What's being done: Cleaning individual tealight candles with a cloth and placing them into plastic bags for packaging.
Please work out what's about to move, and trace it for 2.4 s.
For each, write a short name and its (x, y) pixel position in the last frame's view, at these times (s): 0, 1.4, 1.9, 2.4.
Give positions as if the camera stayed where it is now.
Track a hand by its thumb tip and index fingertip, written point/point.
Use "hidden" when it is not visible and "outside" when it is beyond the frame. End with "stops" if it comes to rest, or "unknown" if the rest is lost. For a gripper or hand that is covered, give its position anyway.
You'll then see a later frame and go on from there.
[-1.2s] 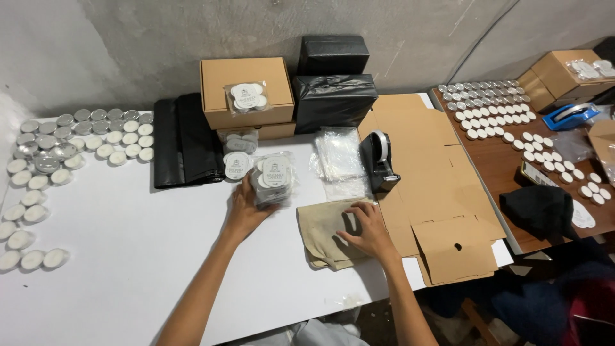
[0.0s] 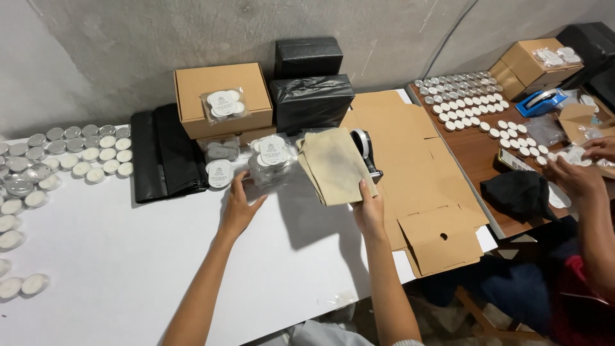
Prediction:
folded beige cloth: (335, 165) (316, 172) stops
black tape dispenser: (364, 155) (363, 155) (331, 146) (330, 151)
left hand: (265, 197)/(245, 172) (265, 197)/(247, 180) (263, 198)/(247, 181) (264, 197)/(249, 186)
right hand: (362, 177)/(359, 176) (358, 171)/(374, 167) (326, 167)/(346, 152) (339, 184)/(356, 162)

